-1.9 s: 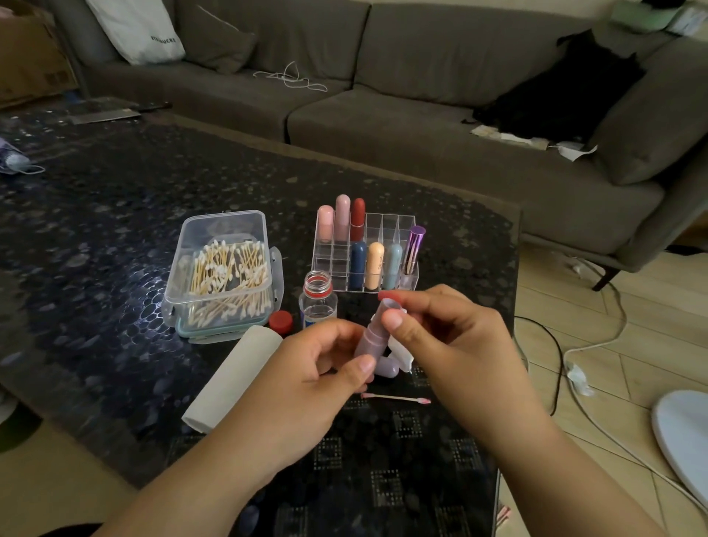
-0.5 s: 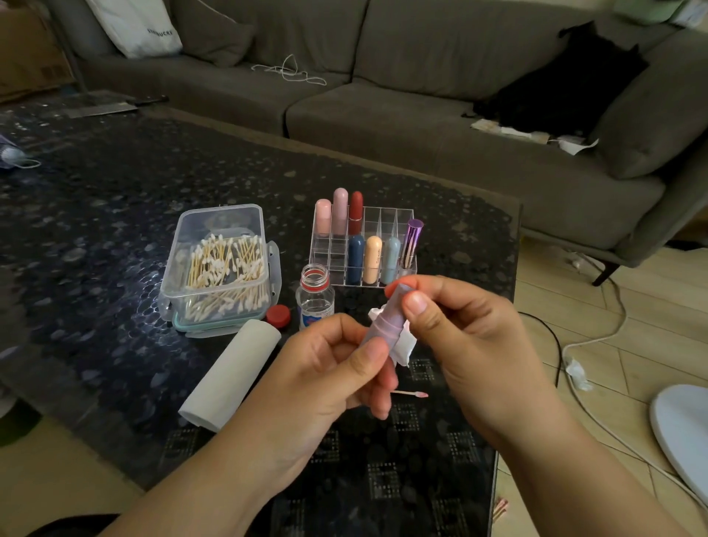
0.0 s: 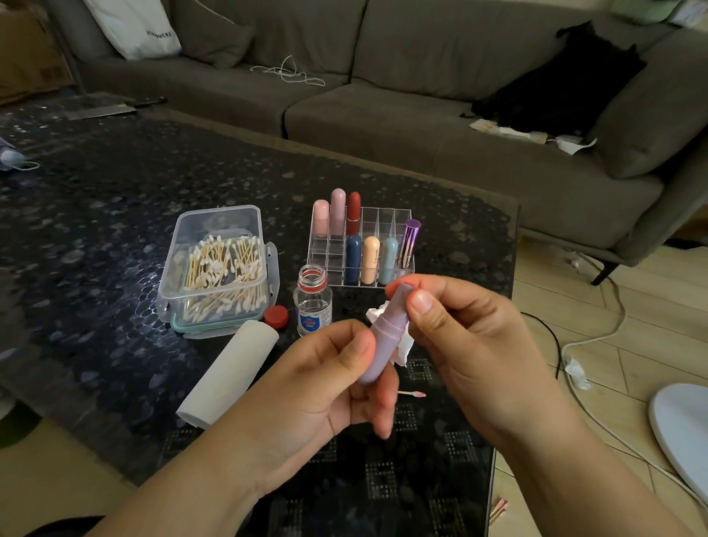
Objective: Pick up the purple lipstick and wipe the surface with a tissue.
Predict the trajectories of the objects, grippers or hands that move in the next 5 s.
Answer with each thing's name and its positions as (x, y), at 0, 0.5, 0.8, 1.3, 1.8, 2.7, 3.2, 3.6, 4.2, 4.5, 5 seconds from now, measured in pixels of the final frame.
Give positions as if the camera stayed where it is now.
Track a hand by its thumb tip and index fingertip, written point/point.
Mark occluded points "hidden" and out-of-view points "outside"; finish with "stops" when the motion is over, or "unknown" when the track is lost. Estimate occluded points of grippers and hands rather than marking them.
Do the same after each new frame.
lilac lipstick with red tip: (387, 331) (374, 323) (380, 324) (381, 333) (379, 329) (383, 318) (352, 306) (348, 305) (363, 302) (373, 301) (388, 303)
stained white tissue: (402, 341) (402, 341) (402, 341) (402, 341) (402, 341) (402, 341) (402, 341) (380, 320) (397, 313) (407, 322) (412, 322)
left hand: (385, 337)/(399, 363) (398, 353)/(392, 350) (398, 351)/(397, 355) (395, 352)/(391, 372) (409, 362)/(392, 354) (399, 357)/(390, 357) (354, 317)/(370, 315) (347, 321)/(360, 317) (363, 315)/(383, 319) (377, 320)/(395, 331) (386, 334)/(410, 328)
right hand: (397, 292)/(381, 294) (397, 308)/(373, 303) (396, 298)/(374, 307) (397, 301)/(375, 312) (399, 303)/(376, 293) (400, 297)/(372, 312) (416, 289)/(414, 267) (394, 324)/(388, 328) (406, 309)/(405, 326) (414, 320)/(402, 315) (419, 307)/(393, 310)

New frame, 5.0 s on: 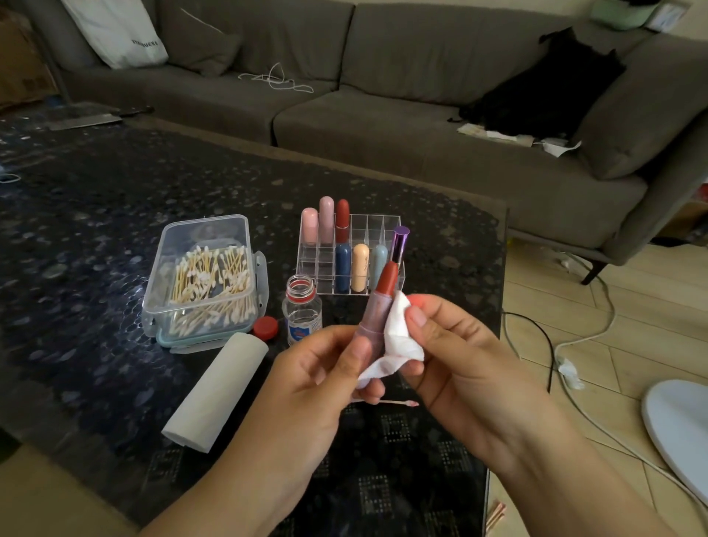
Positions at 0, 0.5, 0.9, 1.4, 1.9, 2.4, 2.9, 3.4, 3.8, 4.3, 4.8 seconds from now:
lilac lipstick with red tip: (376, 314) (379, 317) (381, 322) (385, 315) (387, 316) (388, 318) (396, 309) (395, 307) (389, 307) (393, 307) (396, 312)
stained white tissue: (397, 338) (384, 341) (386, 350) (386, 349) (387, 342) (388, 340) (396, 333) (397, 334) (391, 331) (394, 331) (406, 323)
left hand: (373, 346)/(399, 338) (377, 346)/(402, 340) (383, 349)/(403, 350) (381, 362)/(392, 371) (386, 335)/(403, 363) (367, 335)/(403, 353) (364, 328)/(405, 353) (376, 329)/(392, 340) (399, 355)/(380, 338) (394, 347)/(385, 332) (409, 356)/(403, 354)
right hand: (407, 318)/(381, 321) (380, 323)/(350, 322) (378, 314)/(352, 331) (389, 306)/(349, 319) (397, 300)/(367, 335) (394, 300)/(366, 333) (402, 295)/(369, 328) (404, 292)/(368, 327) (401, 299)/(362, 323) (408, 298)/(365, 309) (417, 282)/(375, 305)

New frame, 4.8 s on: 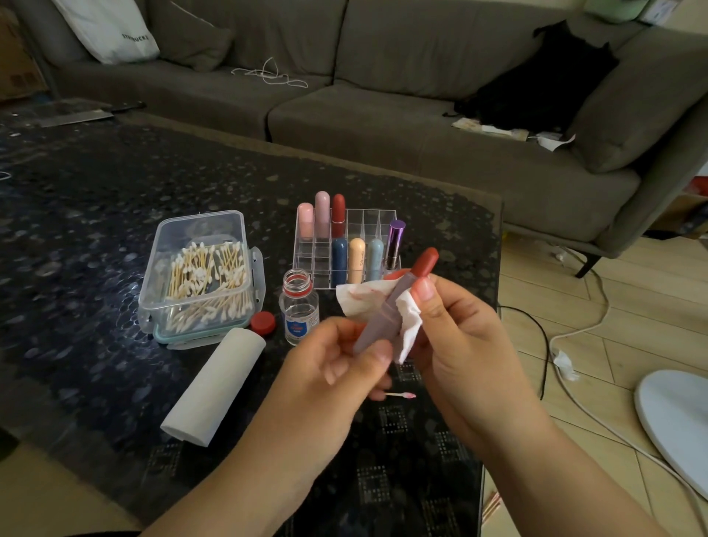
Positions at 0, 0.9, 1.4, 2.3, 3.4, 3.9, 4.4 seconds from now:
lilac lipstick with red tip: (392, 303) (385, 303) (387, 298) (325, 339) (325, 328) stops
lilac lipstick cap: (367, 383) (367, 383) (367, 383) (361, 378) (377, 362) (356, 349) (366, 366)
stained white tissue: (402, 313) (388, 325) (385, 327) hidden (417, 370) (424, 365) (427, 382)
left hand: (406, 347)/(399, 346) (400, 348)/(383, 329) (383, 345)/(391, 324) (337, 355)/(333, 347) (365, 343)/(384, 364) (347, 355)/(356, 348) (365, 370)/(386, 352)
right hand: (412, 274)/(371, 297) (394, 289)/(363, 313) (391, 301)/(362, 314) (338, 373)/(345, 348) (361, 388)/(356, 356) (412, 329)/(402, 318) (384, 368)/(396, 356)

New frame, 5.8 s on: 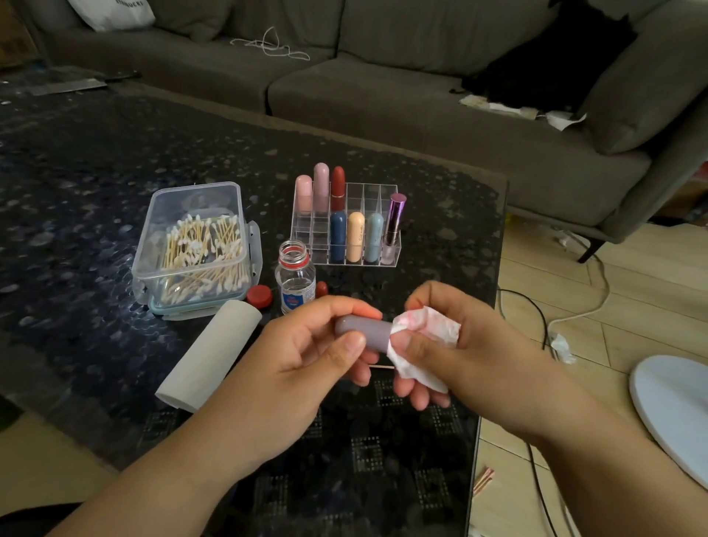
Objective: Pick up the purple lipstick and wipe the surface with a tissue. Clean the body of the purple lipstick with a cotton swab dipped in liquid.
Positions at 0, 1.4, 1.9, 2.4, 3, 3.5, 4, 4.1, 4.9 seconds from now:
lilac lipstick with red tip: (322, 291) (322, 291) (322, 291) (322, 291) (322, 291) (322, 291) (322, 291) (322, 291) (346, 286)
lilac lipstick cap: (364, 333) (363, 343) (362, 340) (364, 340) (318, 347) (305, 357) (313, 362) (313, 362) hidden
stained white tissue: (423, 341) (417, 341) (417, 337) (420, 333) (401, 319) (401, 292) stops
pink-stained cotton swab: (382, 367) (382, 367) (382, 367) (382, 367) (382, 367) (349, 367) (357, 337) (357, 322) (389, 304)
left hand: (364, 341)/(390, 325) (366, 336)/(374, 342) (374, 328)/(370, 336) (366, 349)/(376, 334) (326, 354)/(326, 331) (318, 350)/(322, 332) (322, 331)/(305, 306) (328, 327)/(307, 310) (371, 316)/(360, 317)
right hand: (388, 331)/(396, 333) (374, 349)/(377, 320) (373, 343)/(379, 318) (378, 344)/(383, 313) (400, 305)/(390, 309) (352, 354)/(350, 339) (366, 329)/(360, 329) (369, 322)/(366, 330) (388, 311)/(385, 306)

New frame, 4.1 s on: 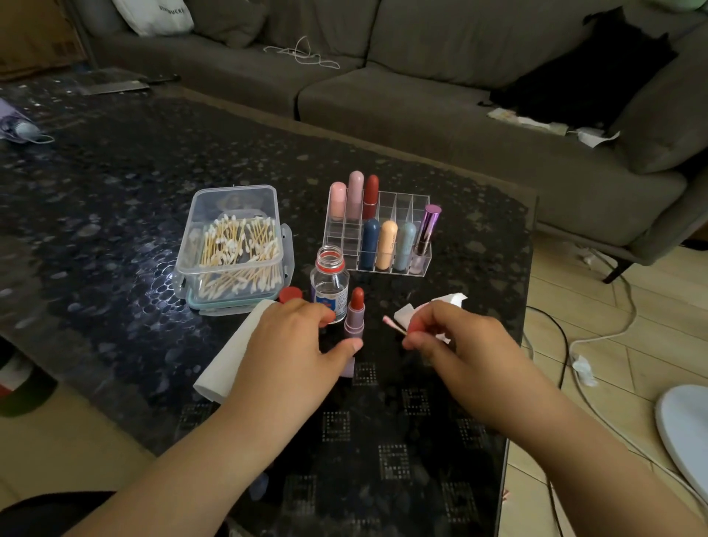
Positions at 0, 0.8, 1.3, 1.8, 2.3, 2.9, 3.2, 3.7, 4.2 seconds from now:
lilac lipstick with red tip: (354, 318) (388, 296) (412, 298) (417, 301) (416, 301) (416, 299) (414, 302) (415, 300) (420, 297)
pink-stained cotton swab: (402, 330) (446, 316) (458, 283) (468, 281) (467, 279) (464, 280) (466, 281) (463, 280) (471, 278)
left hand: (360, 333)/(340, 314) (409, 325)/(397, 325) (420, 338)/(435, 328) (422, 342)/(440, 327) (434, 336)/(448, 328) (434, 332)/(449, 336) (429, 343)/(425, 315) (431, 336)/(420, 314) (419, 333)/(434, 333)
right hand: (403, 331)/(400, 338) (433, 321)/(431, 316) (452, 290)/(450, 292) (461, 286)/(462, 293) (460, 282)/(457, 286) (453, 285)/(451, 292) (457, 287)/(455, 294) (454, 285)/(453, 298) (455, 281)/(462, 291)

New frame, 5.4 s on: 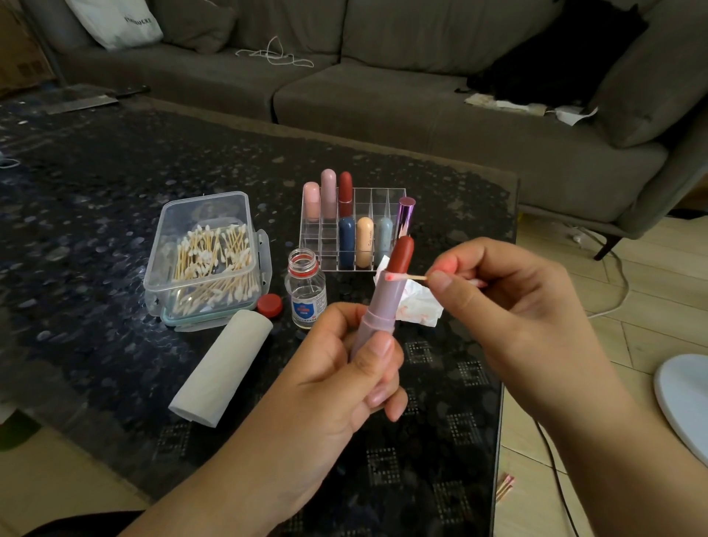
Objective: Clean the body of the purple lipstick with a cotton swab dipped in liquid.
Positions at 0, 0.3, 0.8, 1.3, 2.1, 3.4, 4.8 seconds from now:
left hand: (398, 335)/(397, 330) (379, 329)/(419, 333) (401, 353)/(411, 332) (389, 337)/(402, 340) (374, 327)/(392, 331) (381, 338)/(386, 326) (369, 331)/(390, 313)
right hand: (424, 280)/(429, 292) (416, 284)/(416, 288) (421, 281)/(428, 300) (420, 280)/(429, 289) (411, 284)/(414, 289) stops

